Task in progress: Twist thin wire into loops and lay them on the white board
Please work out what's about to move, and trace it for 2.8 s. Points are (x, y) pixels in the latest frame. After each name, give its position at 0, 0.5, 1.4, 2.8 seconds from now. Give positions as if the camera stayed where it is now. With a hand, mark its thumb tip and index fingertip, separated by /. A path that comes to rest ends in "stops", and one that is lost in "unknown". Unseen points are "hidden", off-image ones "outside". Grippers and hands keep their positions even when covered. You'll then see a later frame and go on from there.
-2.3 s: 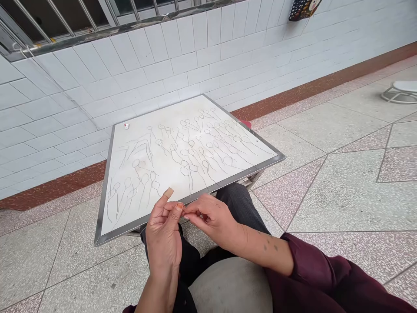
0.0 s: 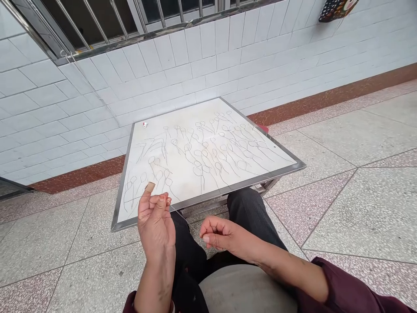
thin wire piece: (184, 220) (186, 210) (187, 205) (187, 203)
left hand: (165, 195)/(150, 184) (182, 199)/(168, 187) (183, 197)/(171, 187) (183, 198)/(172, 192)
right hand: (202, 239)/(204, 240) (189, 214)/(189, 210) (193, 208)/(187, 211) (193, 208)/(191, 215)

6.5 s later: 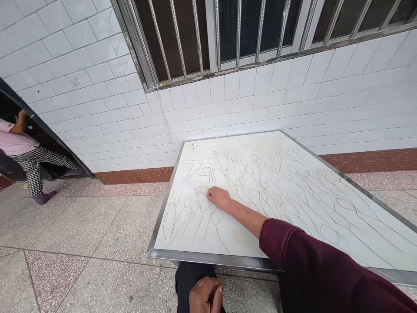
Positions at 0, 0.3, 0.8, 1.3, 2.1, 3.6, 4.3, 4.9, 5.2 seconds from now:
thin wire piece: (207, 195) (209, 194) (224, 224) (279, 306) outside outside (281, 301) outside outside
left hand: (220, 288)/(224, 289) (219, 288)/(224, 292) (200, 225)/(196, 217) (228, 247)/(219, 231) (267, 280)/(252, 252) (258, 304)/(252, 263) (202, 254)/(196, 228) (276, 282)/(264, 250) (276, 286)/(269, 255)

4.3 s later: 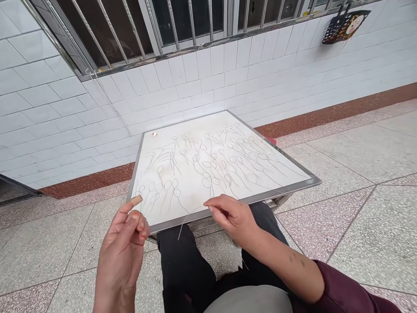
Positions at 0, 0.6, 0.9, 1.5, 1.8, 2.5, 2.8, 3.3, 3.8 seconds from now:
thin wire piece: (189, 216) (200, 214) (203, 213) (206, 216) (205, 217) (204, 229) (203, 232) (197, 241) (192, 236)
left hand: (144, 211)/(142, 197) (197, 211)/(194, 197) (198, 214)/(198, 199) (202, 217)/(204, 202) (201, 220)/(199, 200) (202, 233)/(205, 213) (196, 238)/(203, 218) (183, 251)/(197, 229) (172, 249)/(182, 231)
right hand: (215, 206)/(206, 207) (208, 218)/(201, 213) (212, 215)/(205, 215) (212, 217)/(211, 222) (213, 217)/(207, 218) (221, 219)/(206, 227) (222, 219)/(206, 227) (220, 222)/(205, 231) (220, 214)/(209, 219)

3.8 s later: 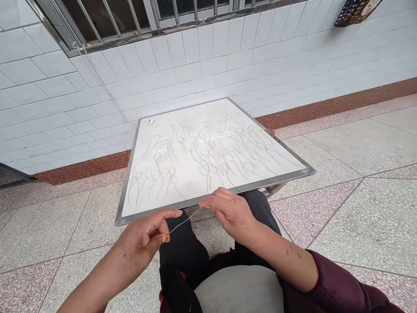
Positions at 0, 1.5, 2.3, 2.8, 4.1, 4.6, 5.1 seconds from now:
thin wire piece: (187, 219) (194, 201) (200, 202) (201, 210) (204, 223) (210, 228) (211, 230)
left hand: (168, 231)/(178, 215) (179, 205)/(178, 189) (194, 203)/(200, 185) (193, 202)/(200, 186) (189, 200)/(195, 185) (197, 203)/(204, 188) (194, 202)/(202, 186)
right hand: (216, 199)/(204, 204) (209, 201)/(203, 198) (201, 206)/(199, 206) (200, 206)/(200, 212) (200, 219)/(198, 226) (200, 213)/(197, 218) (201, 214)/(200, 219)

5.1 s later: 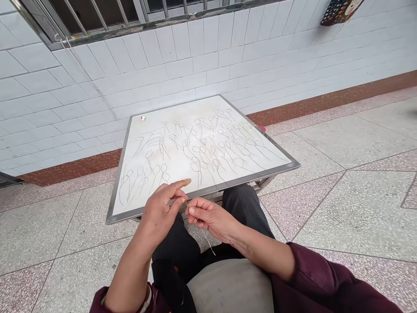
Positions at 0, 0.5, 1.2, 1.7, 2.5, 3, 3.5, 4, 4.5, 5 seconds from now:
thin wire piece: (198, 223) (197, 224) (181, 215) (188, 212) (187, 190) (183, 180) (188, 197) (181, 196) (184, 195) (187, 193)
left hand: (182, 197)/(190, 181) (183, 197)/(190, 185) (165, 192)/(171, 183) (172, 192)/(178, 181) (153, 192)/(156, 183) (144, 194)/(149, 186) (147, 197)/(145, 186) (169, 198)/(173, 180) (179, 197)/(181, 178) (182, 195)/(182, 178)
right hand: (189, 208)/(188, 214) (188, 213)/(190, 215) (190, 231)/(195, 233) (198, 204)/(197, 205) (193, 196)/(196, 201) (191, 191)/(192, 196) (188, 197)/(188, 202) (186, 199)/(183, 195) (190, 193)/(188, 199) (193, 191)/(191, 198)

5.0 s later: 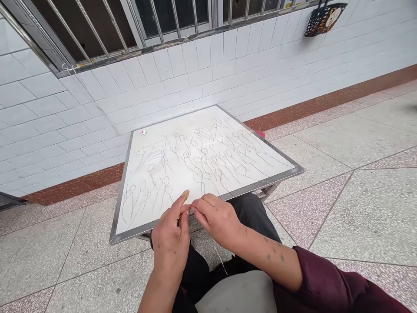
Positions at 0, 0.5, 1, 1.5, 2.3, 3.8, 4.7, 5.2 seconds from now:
thin wire piece: (192, 209) (189, 209) (187, 210) (186, 214) (185, 214) (193, 216) (189, 219) (192, 216)
left hand: (186, 211)/(185, 193) (185, 211)/(184, 192) (181, 213)/(180, 193) (178, 213)/(182, 197) (179, 211)/(180, 194) (191, 213)/(181, 197) (191, 216)/(189, 198) (186, 219)/(189, 196)
right hand: (197, 206)/(195, 213) (195, 211)/(190, 211) (196, 212)/(189, 214) (196, 219)/(190, 224) (196, 217)/(190, 218) (196, 220)/(194, 220) (198, 217)/(196, 223) (198, 217)/(197, 220)

